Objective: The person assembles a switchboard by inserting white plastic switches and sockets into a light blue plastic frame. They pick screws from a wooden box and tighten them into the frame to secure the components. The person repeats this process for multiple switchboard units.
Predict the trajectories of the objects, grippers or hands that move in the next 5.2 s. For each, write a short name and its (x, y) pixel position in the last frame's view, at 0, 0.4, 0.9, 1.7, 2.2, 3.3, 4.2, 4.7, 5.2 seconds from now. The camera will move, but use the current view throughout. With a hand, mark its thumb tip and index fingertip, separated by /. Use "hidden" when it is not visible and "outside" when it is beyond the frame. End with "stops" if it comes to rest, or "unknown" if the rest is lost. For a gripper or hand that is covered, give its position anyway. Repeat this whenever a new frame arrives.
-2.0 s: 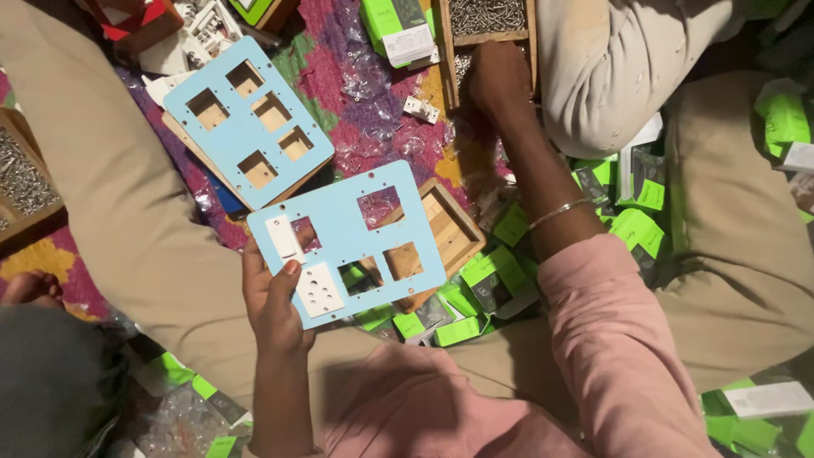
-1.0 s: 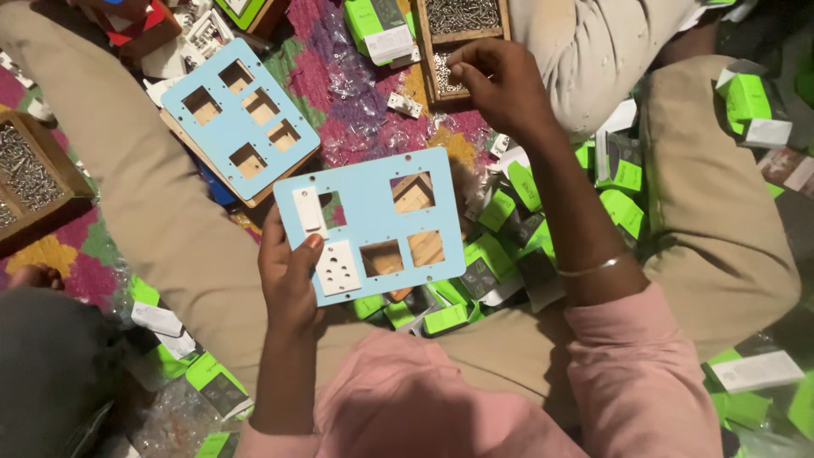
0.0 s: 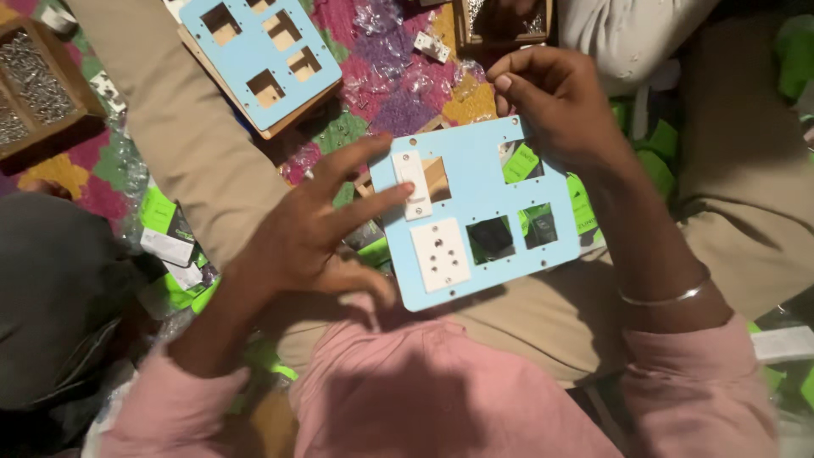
light blue switchboard frame with fitted socket and switch: (474, 212) (479, 217) (473, 198) (447, 162) (391, 97) (395, 130) (402, 135) (403, 149) (407, 153)
small metal fastener: (491, 78) (484, 91) (477, 94) (450, 66) hidden (421, 201) (416, 206) (424, 215) (427, 215)
left hand: (391, 289)/(405, 186) (376, 227)/(415, 209) (399, 216)/(403, 190) (369, 177)/(371, 160) (377, 167)/(381, 153) (397, 207)/(400, 184) (408, 205)/(412, 188) (417, 210)/(417, 192) (420, 211)/(417, 190)
right hand: (498, 79)/(488, 79) (491, 89)/(480, 96) (481, 93)/(477, 101) (459, 62)/(451, 67) (477, 31)/(473, 40) (429, 209)/(425, 199) (428, 215)/(419, 204) (432, 220)/(428, 212) (432, 219)/(431, 211)

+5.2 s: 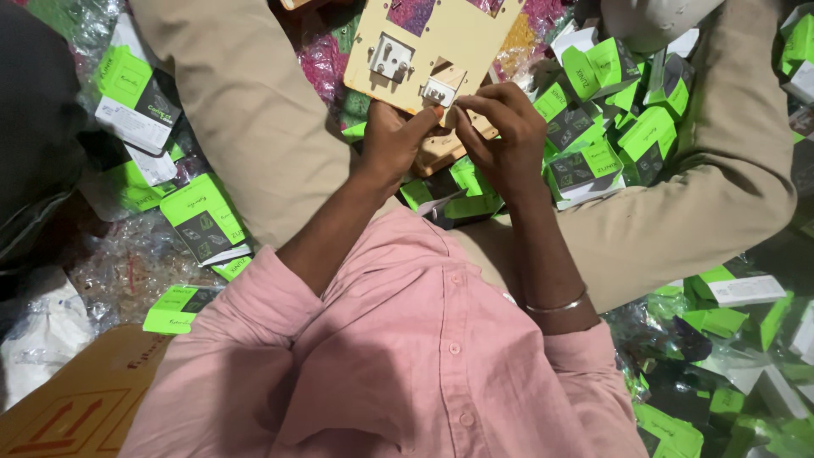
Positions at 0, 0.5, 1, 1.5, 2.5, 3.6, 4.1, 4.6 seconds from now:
light blue switchboard frame with fitted socket and switch: (436, 36) (434, 43) (433, 44) (430, 46) (431, 43) (410, 39) (413, 42) (416, 43)
left hand: (438, 108)/(436, 87) (439, 113)/(442, 108) (440, 112)/(442, 101) (438, 109)/(439, 105) (433, 105)/(427, 123) (429, 96)/(429, 84) (434, 100)/(436, 90) (434, 103)/(435, 94)
right hand: (457, 112)/(461, 99) (457, 117)/(463, 103) (461, 116)/(462, 99) (458, 114)/(462, 99) (453, 104)/(457, 95) (442, 118)/(458, 93) (446, 119)/(458, 104) (449, 123)/(455, 94)

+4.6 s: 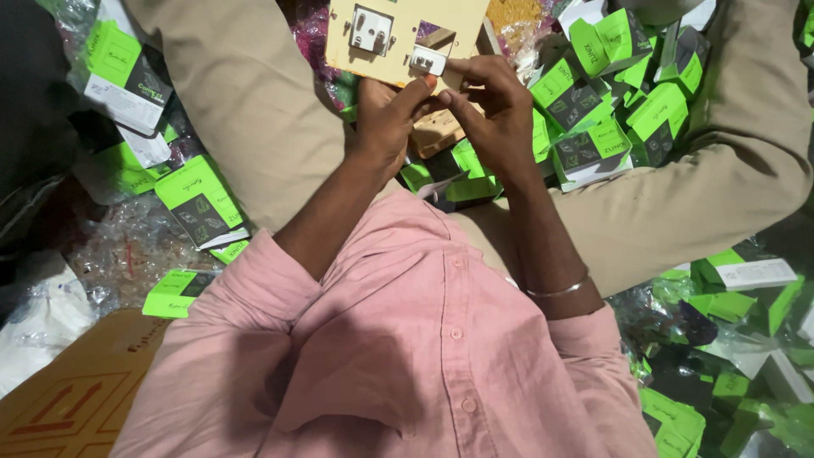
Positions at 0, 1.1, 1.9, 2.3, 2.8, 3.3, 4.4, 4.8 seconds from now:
light blue switchboard frame with fitted socket and switch: (410, 13) (399, 9) outside (367, 6) (370, 12) (376, 3) (500, 64) (445, 105)
small metal fastener: hidden hidden hidden hidden hidden hidden outside (512, 41)
left hand: (428, 77)/(430, 68) (423, 76)/(420, 62) (395, 88)/(393, 78) (397, 93)/(395, 84) (397, 97)/(394, 92) (401, 92)/(394, 83) (436, 116)/(441, 99) (403, 56)/(417, 56)
right hand: (444, 98)/(450, 68) (432, 102)/(441, 88) outside outside outside outside outside (515, 51)/(514, 41)

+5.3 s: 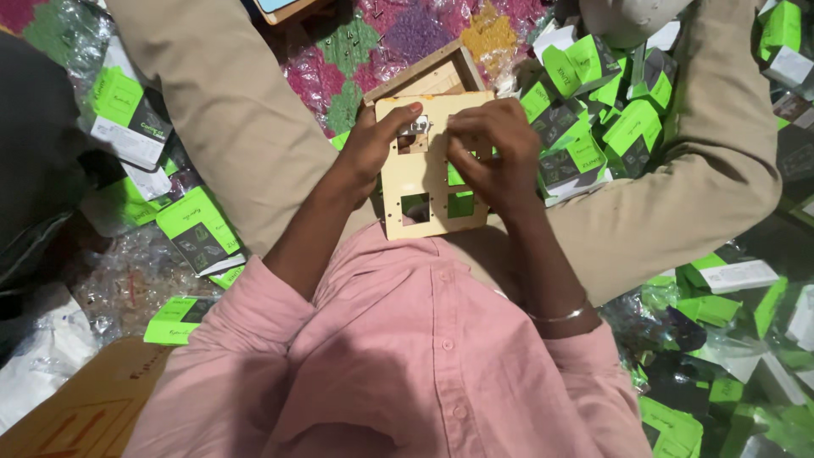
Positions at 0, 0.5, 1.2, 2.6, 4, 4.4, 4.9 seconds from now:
light blue switchboard frame with fitted socket and switch: (435, 165) (432, 169) (430, 169) (431, 170) (433, 171) (436, 153) (445, 86)
small metal fastener: (448, 131) (433, 128) (433, 130) (431, 128) (435, 131) hidden hidden
left hand: (415, 107)/(421, 101) (420, 111)/(429, 112) (420, 111)/(424, 117) (417, 109)/(426, 107) (417, 109)/(425, 104) (420, 100)/(424, 89) (444, 171)/(469, 126)
right hand: (453, 139)/(456, 126) (440, 137)/(440, 100) (437, 140)/(442, 125) (428, 153)/(441, 127) (424, 158)/(451, 129) (433, 145)/(461, 128) (509, 121)/(499, 116)

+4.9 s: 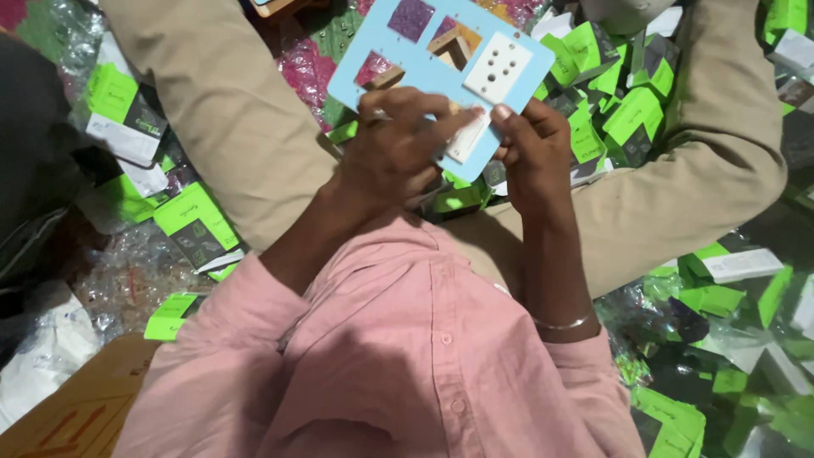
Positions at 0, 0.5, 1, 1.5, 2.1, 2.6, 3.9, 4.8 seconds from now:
light blue switchboard frame with fitted socket and switch: (439, 76) (448, 44) (471, 71) (441, 72) (427, 69) (403, 74) (326, 44) (341, 52)
left hand: (440, 163)/(463, 116) (386, 85)/(417, 79) (319, 47)/(404, 50) (392, 77)/(384, 46) (359, 56)/(371, 51) (301, 44)/(357, 44) (228, 63)/(271, 55) (251, 59)/(292, 54)
right hand: (505, 111)/(495, 106) (468, 127)/(464, 120) (510, 109)/(505, 78) (470, 117)/(478, 82) (453, 123)/(452, 102) (434, 143)/(434, 127) outside outside

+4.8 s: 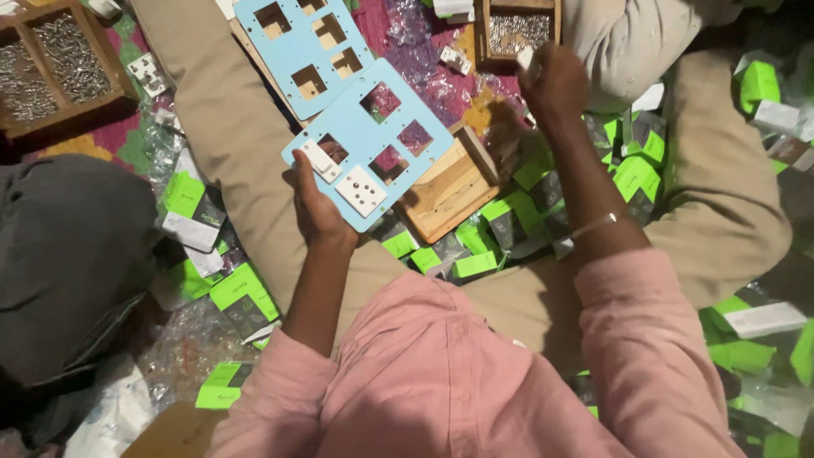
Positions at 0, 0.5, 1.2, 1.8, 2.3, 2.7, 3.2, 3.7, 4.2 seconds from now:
light blue switchboard frame with fitted socket and switch: (366, 145) (405, 155) (389, 146) (427, 167) (448, 177) (464, 190) (466, 216) (474, 224) (469, 219)
white plastic switch: (525, 57) (512, 140) (539, 111) (457, 169) (461, 164) (468, 170) (461, 203) (450, 200) (449, 196)
left hand: (293, 158)/(326, 149) (328, 155)/(363, 151) (319, 146)/(350, 146) (355, 155)/(399, 150) (366, 167)/(416, 156) (376, 175)/(423, 171) (402, 183)/(439, 180) (440, 216)/(446, 199) (441, 215)/(446, 194)
right hand: (520, 70)/(530, 62) (489, 156)/(544, 108) (534, 123)/(553, 109) (447, 191)/(473, 168) (461, 188)/(482, 165) (460, 187)/(491, 179) (477, 215)/(466, 187) (470, 223)/(443, 188) (451, 228)/(458, 178)

